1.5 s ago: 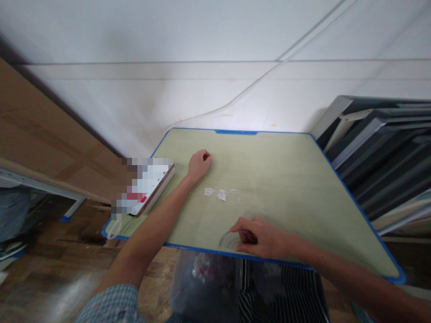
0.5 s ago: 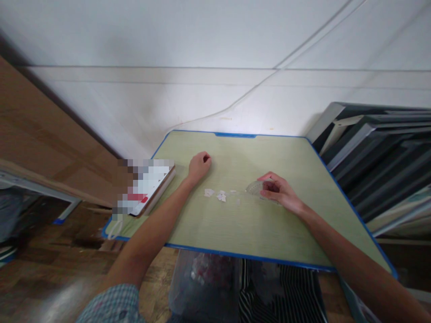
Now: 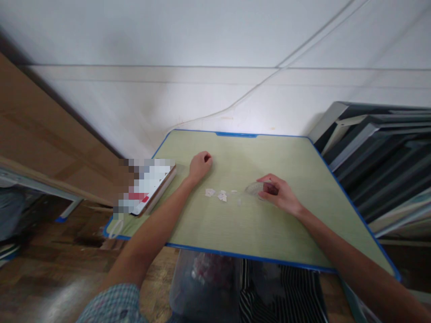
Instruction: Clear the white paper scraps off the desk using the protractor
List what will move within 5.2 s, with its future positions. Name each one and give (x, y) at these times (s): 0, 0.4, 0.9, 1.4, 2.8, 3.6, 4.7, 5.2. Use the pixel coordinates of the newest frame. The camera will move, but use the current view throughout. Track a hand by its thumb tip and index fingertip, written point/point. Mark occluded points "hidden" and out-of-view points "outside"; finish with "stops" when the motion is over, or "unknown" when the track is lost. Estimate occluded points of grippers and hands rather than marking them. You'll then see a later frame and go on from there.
clear plastic protractor: (257, 188) (256, 189) (254, 197) (255, 196) (237, 230) (243, 230) (237, 221) (235, 228)
right hand: (257, 193)/(258, 184) (257, 193)/(258, 186) (255, 203)/(256, 194) (257, 200)/(258, 193) (240, 236)/(238, 225) (246, 239)/(238, 226) (240, 227)/(237, 216) (238, 236)/(235, 224)

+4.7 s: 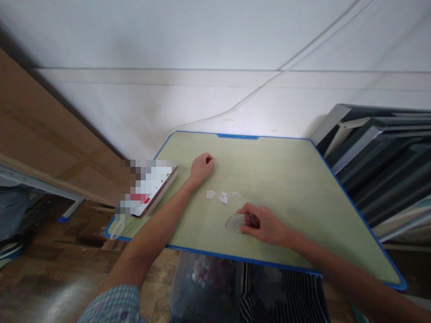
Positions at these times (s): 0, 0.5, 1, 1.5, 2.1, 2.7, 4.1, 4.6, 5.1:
clear plastic protractor: (238, 223) (236, 231) (234, 239) (234, 243) (235, 245) (237, 250) (255, 194) stops
right hand: (241, 229)/(238, 218) (240, 238)/(236, 226) (238, 248)/(234, 233) (239, 252)/(232, 236) (239, 253)/(231, 238) (242, 259)/(232, 245) (257, 197)/(256, 189) (256, 199)/(254, 191) (255, 199)/(253, 192)

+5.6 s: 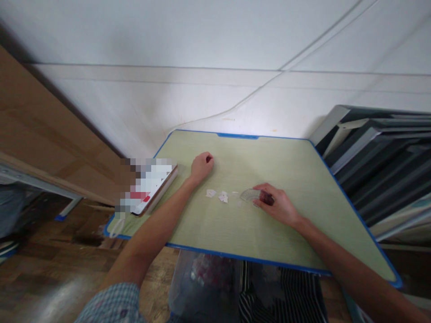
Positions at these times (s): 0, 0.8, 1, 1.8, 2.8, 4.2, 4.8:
clear plastic protractor: (252, 196) (250, 199) (251, 199) (251, 198) (247, 208) (237, 241) (254, 189)
small white paper scrap: (239, 203) (239, 203) (239, 203) (239, 203) (238, 216) hidden hidden
right hand: (255, 199)/(252, 192) (253, 202)/(250, 194) (253, 203)/(250, 194) (254, 201)/(251, 193) (250, 212)/(246, 203) (242, 245)/(232, 234) (256, 192)/(254, 183)

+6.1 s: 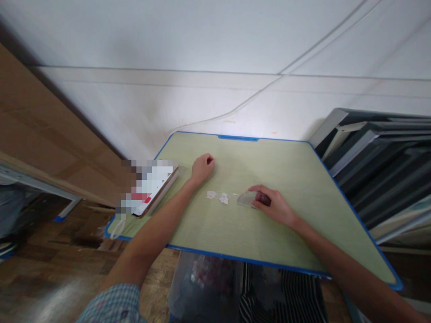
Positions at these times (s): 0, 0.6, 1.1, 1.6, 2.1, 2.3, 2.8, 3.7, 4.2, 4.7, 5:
clear plastic protractor: (249, 199) (246, 199) (246, 197) (246, 198) (245, 200) (245, 197) (241, 204) (237, 217) (234, 232) (232, 241) (233, 245)
right hand: (253, 201)/(248, 193) (250, 203)/(245, 193) (250, 201)/(246, 191) (250, 202)/(245, 192) (250, 202)/(244, 193) (248, 201)/(244, 191) (245, 208)/(239, 198) (241, 221)/(235, 209) (239, 236)/(231, 225) (238, 248)/(228, 234) (238, 252)/(228, 238)

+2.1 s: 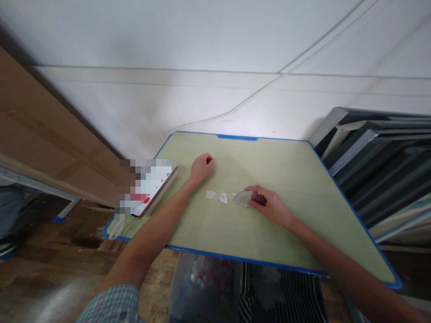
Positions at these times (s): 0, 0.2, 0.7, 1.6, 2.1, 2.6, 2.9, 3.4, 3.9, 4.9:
clear plastic protractor: (244, 199) (244, 197) (241, 204) (237, 217) (233, 231) (232, 241) (232, 245) (234, 246) (247, 199) (251, 193)
right hand: (249, 202)/(243, 193) (248, 201)/(244, 191) (245, 208)/(239, 198) (241, 221)/(234, 209) (239, 236)/(231, 224) (238, 248)/(228, 233) (238, 252)/(228, 237) (238, 251)/(227, 240) (250, 201)/(245, 192) (255, 195)/(251, 186)

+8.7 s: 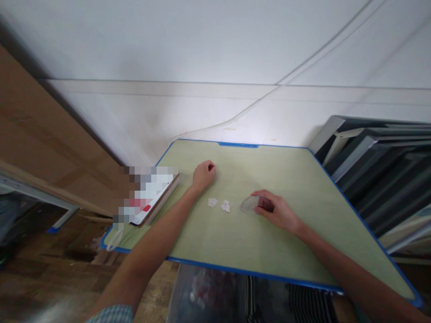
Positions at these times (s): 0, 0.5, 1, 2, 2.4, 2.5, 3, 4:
clear plastic protractor: (252, 205) (252, 208) (253, 213) (249, 231) (242, 232) (241, 232) (236, 247) (240, 236)
small white paper scrap: (238, 210) (238, 213) (241, 222) (236, 244) (228, 243) (227, 244) hidden hidden
right hand: (254, 208)/(251, 198) (254, 211)/(251, 202) (255, 216)/(251, 206) (251, 235)/(245, 225) (245, 236)/(237, 225) (243, 237)/(236, 225) (241, 252)/(231, 239) (243, 239)/(235, 228)

